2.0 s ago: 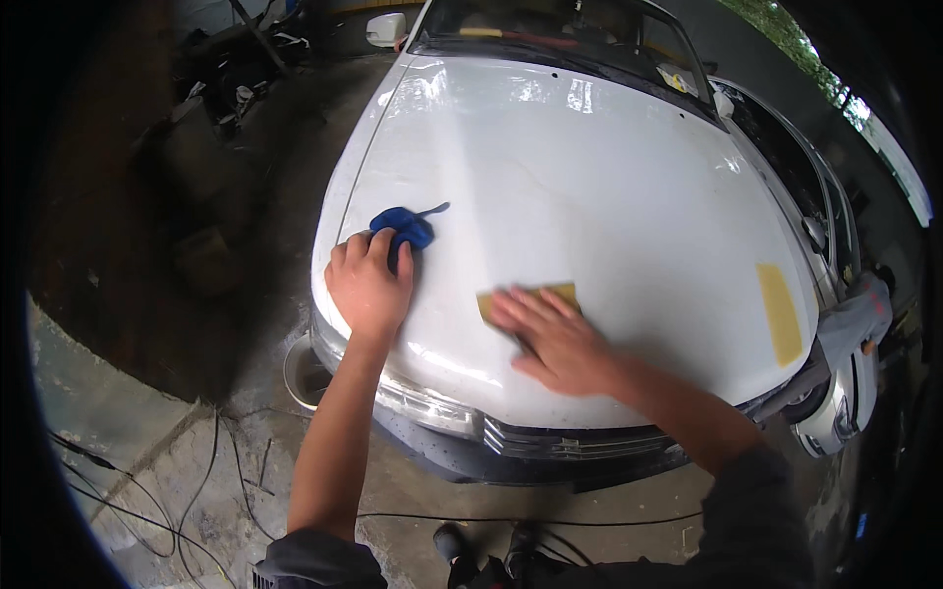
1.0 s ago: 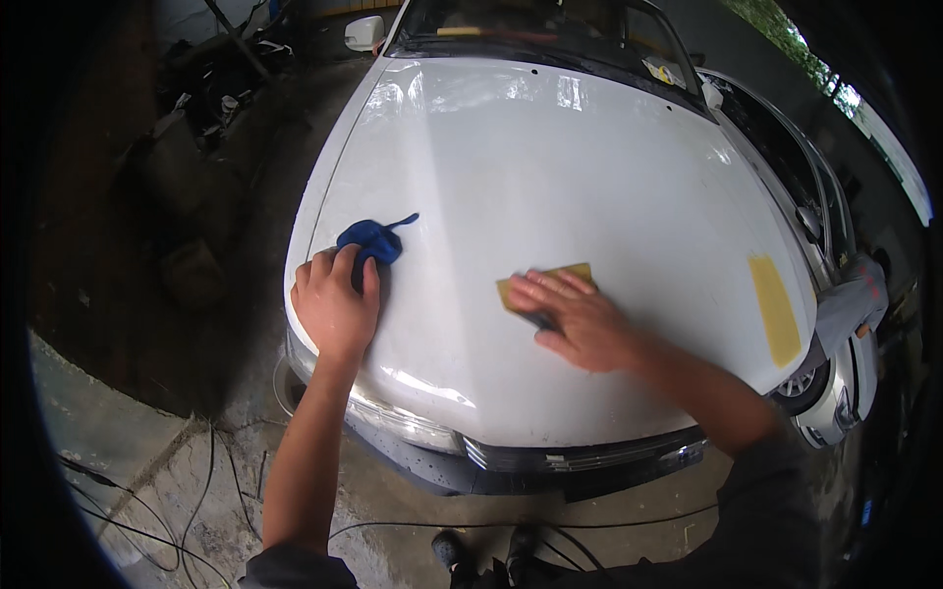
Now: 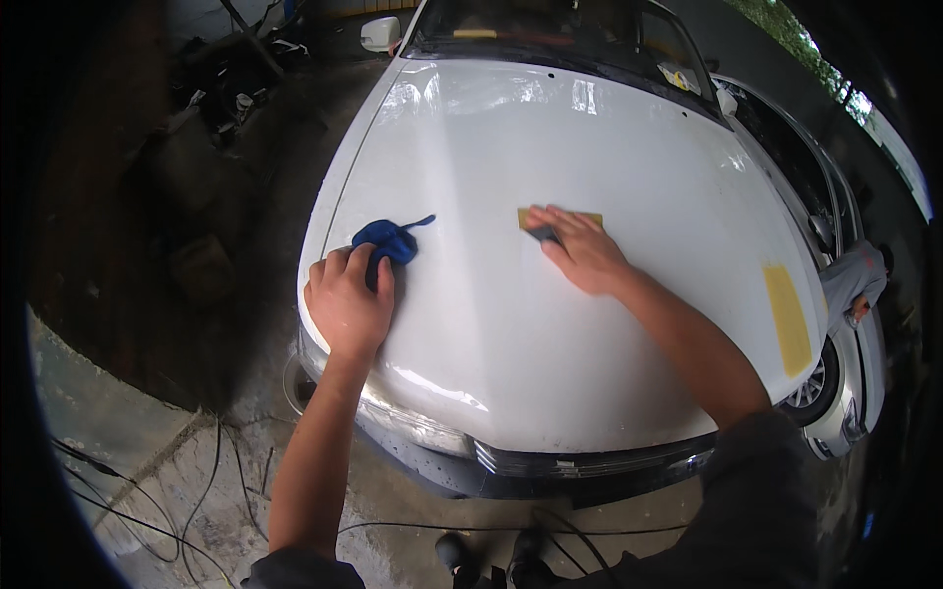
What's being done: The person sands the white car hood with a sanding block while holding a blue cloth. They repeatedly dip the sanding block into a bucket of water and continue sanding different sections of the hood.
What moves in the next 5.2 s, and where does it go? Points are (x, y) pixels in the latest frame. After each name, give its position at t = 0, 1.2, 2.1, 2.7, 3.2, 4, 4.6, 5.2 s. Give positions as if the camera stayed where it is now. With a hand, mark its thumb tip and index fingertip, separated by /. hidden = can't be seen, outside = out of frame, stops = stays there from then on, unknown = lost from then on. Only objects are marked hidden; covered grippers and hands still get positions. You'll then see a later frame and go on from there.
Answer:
sanding block with yellow sandpaper: (558, 225) (492, 325) (507, 325) (576, 392) (578, 390) (542, 380) (567, 399) (487, 345)
right hand: (545, 251)/(533, 224) (471, 368)/(457, 315) (489, 369)/(485, 312) (544, 429)/(530, 380) (553, 425)/(537, 382) (501, 426)/(509, 367) (516, 433)/(520, 380) (448, 401)/(447, 339)

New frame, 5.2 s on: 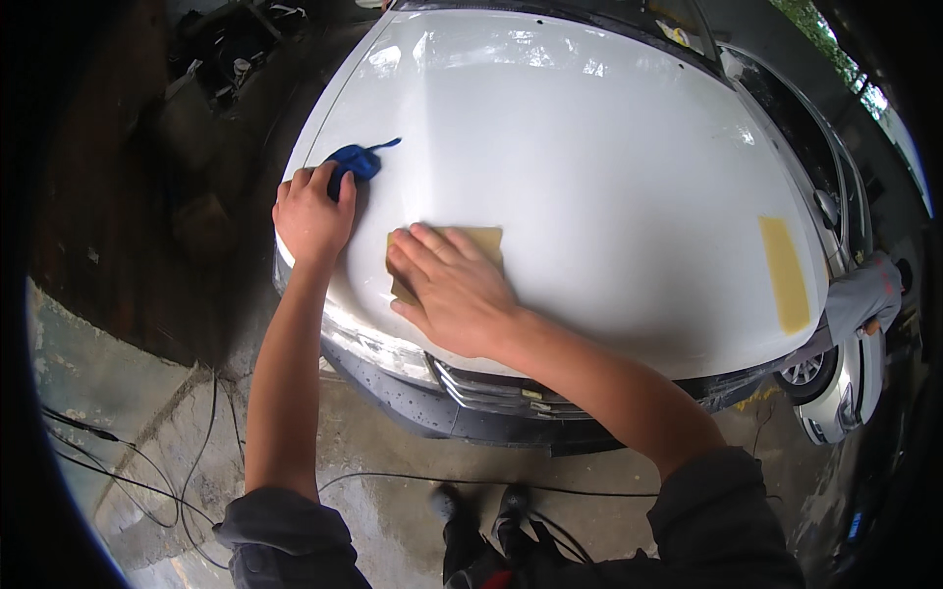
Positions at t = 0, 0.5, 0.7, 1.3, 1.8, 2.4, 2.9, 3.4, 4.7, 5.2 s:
blue cloth: (352, 166) (426, 146) (566, 148) (366, 164) (357, 166) (340, 178) (354, 186) (387, 191) (399, 185) (389, 191)
sanding block with yellow sandpaper: (445, 258) (519, 225) (530, 248) (548, 146) (506, 127) (509, 201) (558, 231) (568, 269) (576, 205) (579, 286)
left hand: (347, 176)/(328, 166) (429, 163)/(409, 143) (543, 159)/(528, 130) (364, 183)/(346, 165) (360, 182)/(342, 166) (343, 196)/(324, 177) (370, 209)/(352, 190) (383, 211)/(365, 191) (394, 204)/(375, 184) (386, 205)/(367, 186)
right hand: (403, 314)/(405, 252) (467, 271)/(470, 221) (486, 279)/(488, 240) (497, 178)/(500, 152) (469, 146)/(472, 124) (492, 219)/(478, 187) (537, 267)/(518, 223) (549, 311)/(527, 261) (547, 248)/(536, 208) (560, 318)/(544, 274)

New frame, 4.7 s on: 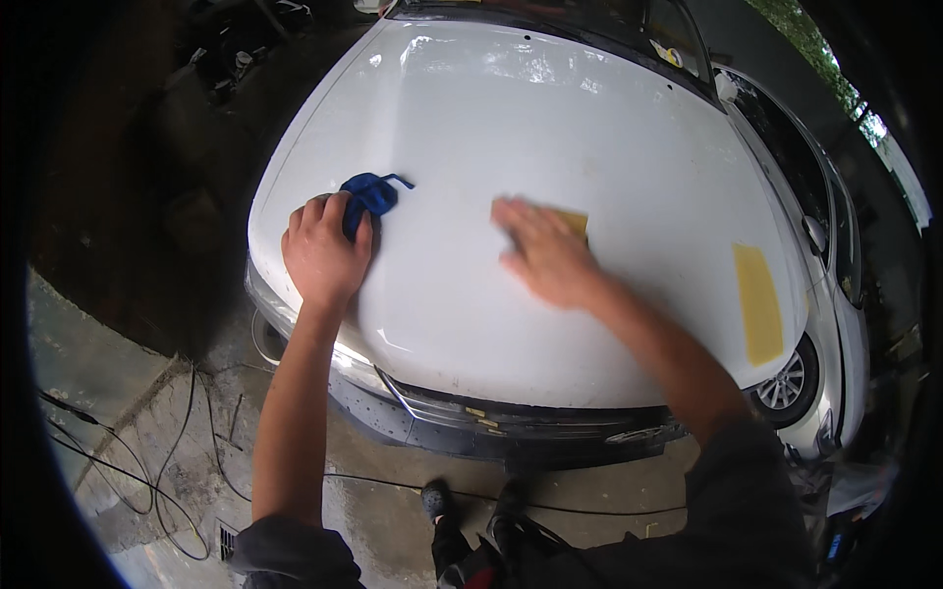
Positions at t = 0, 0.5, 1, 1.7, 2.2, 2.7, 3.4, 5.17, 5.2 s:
blue cloth: (367, 199) (357, 204) (394, 202) (404, 180) (381, 194) (354, 206) (359, 204) (373, 199) (371, 200)
sanding block with yellow sandpaper: (541, 228) (534, 311) (533, 321) (549, 307) (580, 229) (561, 290) (569, 269) (559, 256) (558, 248)
left hand: (361, 217)/(344, 197) (353, 218)/(337, 198) (404, 218)/(389, 188) (418, 199)/(401, 170) (385, 215)/(367, 186) (368, 217)/(350, 191) (370, 216)/(352, 189) (377, 213)/(360, 186) (378, 214)/(361, 187)
right hand: (507, 269)/(501, 229) (513, 340)/(500, 295) (495, 349)/(492, 295) (504, 331)/(503, 280) (537, 252)/(533, 219) (540, 301)/(527, 272) (549, 278)/(534, 247) (524, 295)/(515, 262) (526, 284)/(518, 250)

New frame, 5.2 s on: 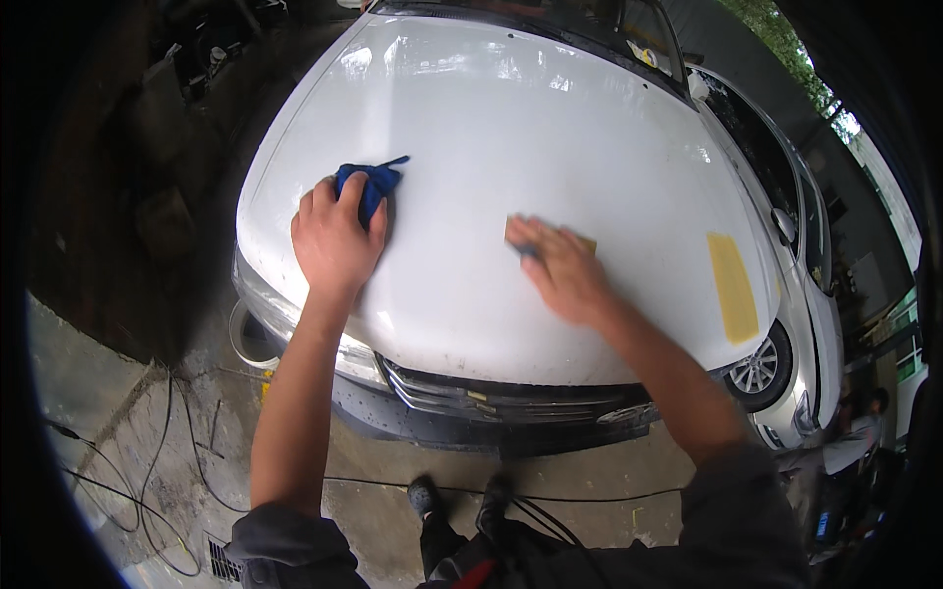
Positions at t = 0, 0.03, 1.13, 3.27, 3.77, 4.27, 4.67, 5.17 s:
blue cloth: (368, 187) (367, 188) (358, 187) (360, 190) (353, 194) stops
sanding block with yellow sandpaper: (550, 241) (548, 234) (556, 270) (572, 175) (574, 214) (584, 279) (580, 277) (586, 263)
left hand: (372, 201)/(356, 174) (374, 202)/(357, 175) (369, 205)/(352, 178) (365, 209)/(351, 180) (355, 214)/(340, 187) stops
right hand: (517, 279)/(506, 248) (518, 268)/(509, 237) (531, 286)/(519, 255) (549, 188)/(542, 164) (557, 240)/(537, 211) (570, 326)/(546, 289) (555, 318)/(543, 271) (559, 299)/(549, 257)

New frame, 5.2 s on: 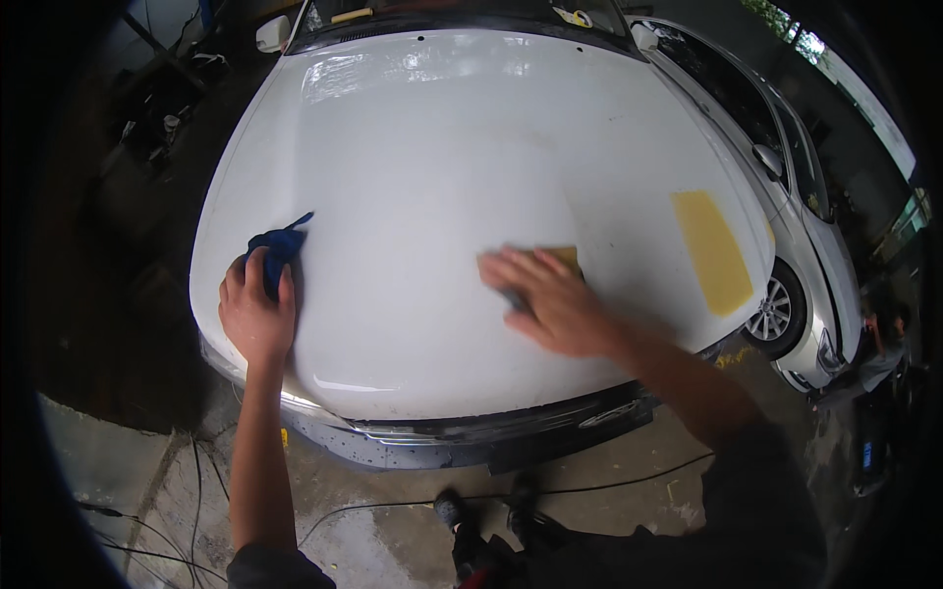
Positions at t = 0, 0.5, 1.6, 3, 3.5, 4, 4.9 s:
blue cloth: (274, 255) (285, 247) (325, 203) (344, 246) (348, 252) (366, 236) (348, 246)
sanding block with yellow sandpaper: (532, 271) (524, 236) (558, 263) (585, 250) (551, 152) (564, 120) (572, 121)
left hand: (281, 270)/(262, 249) (289, 263)/(270, 239) (339, 206)/(319, 198) (354, 264)/(337, 236) (358, 267)/(341, 241) (381, 258)/(363, 233) (360, 265)/(343, 239)
right hand: (506, 318)/(490, 272) (497, 270)/(489, 229) (529, 297)/(520, 255) (560, 282)/(546, 240) (527, 168)/(518, 146) (532, 124)/(529, 109) (554, 129)/(543, 115)

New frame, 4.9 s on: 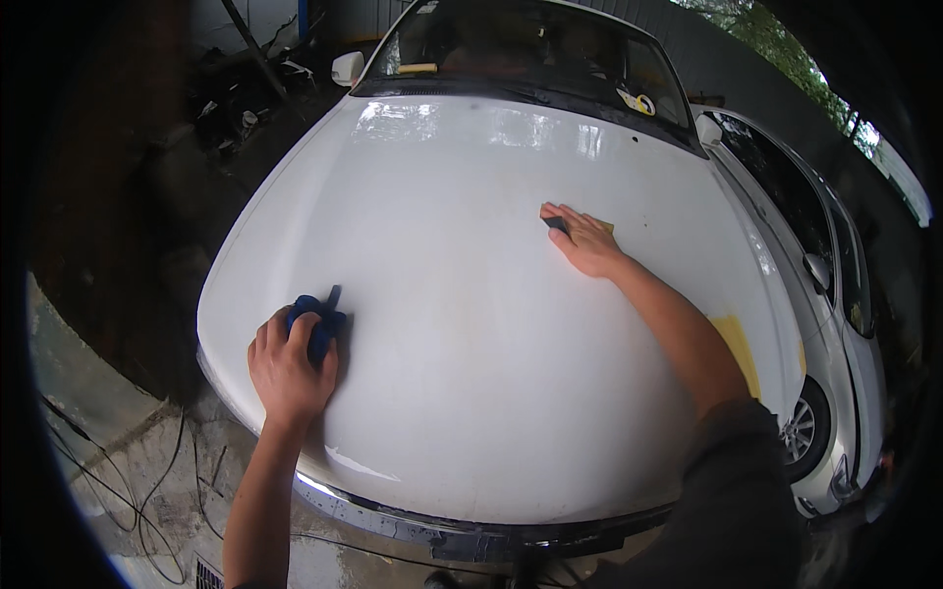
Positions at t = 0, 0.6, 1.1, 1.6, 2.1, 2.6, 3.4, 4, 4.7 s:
blue cloth: (315, 322) (309, 330) (308, 333) (305, 330) (310, 327) (321, 322) (299, 316) (738, 383) (325, 340)
sanding block with yellow sandpaper: (576, 227) (563, 260) (539, 325) (507, 343) (571, 281) (611, 259) (611, 415) (606, 390) (600, 361)
left hand: (323, 342)/(311, 315) (318, 350)/(306, 323) (315, 353)/(304, 328) (313, 349)/(299, 322) (315, 346)/(304, 318) (326, 340)/(315, 313) (306, 322)/(289, 311) (731, 395)/(723, 373) (332, 341)/(310, 331)
right hand: (553, 234)/(548, 217) (543, 269)/(533, 253) (519, 362)/(505, 327) (484, 394)/(468, 350) (544, 300)/(538, 275) (586, 265)/(579, 247) (589, 458)/(572, 418) (625, 388)/(620, 386) (575, 392)/(562, 352)

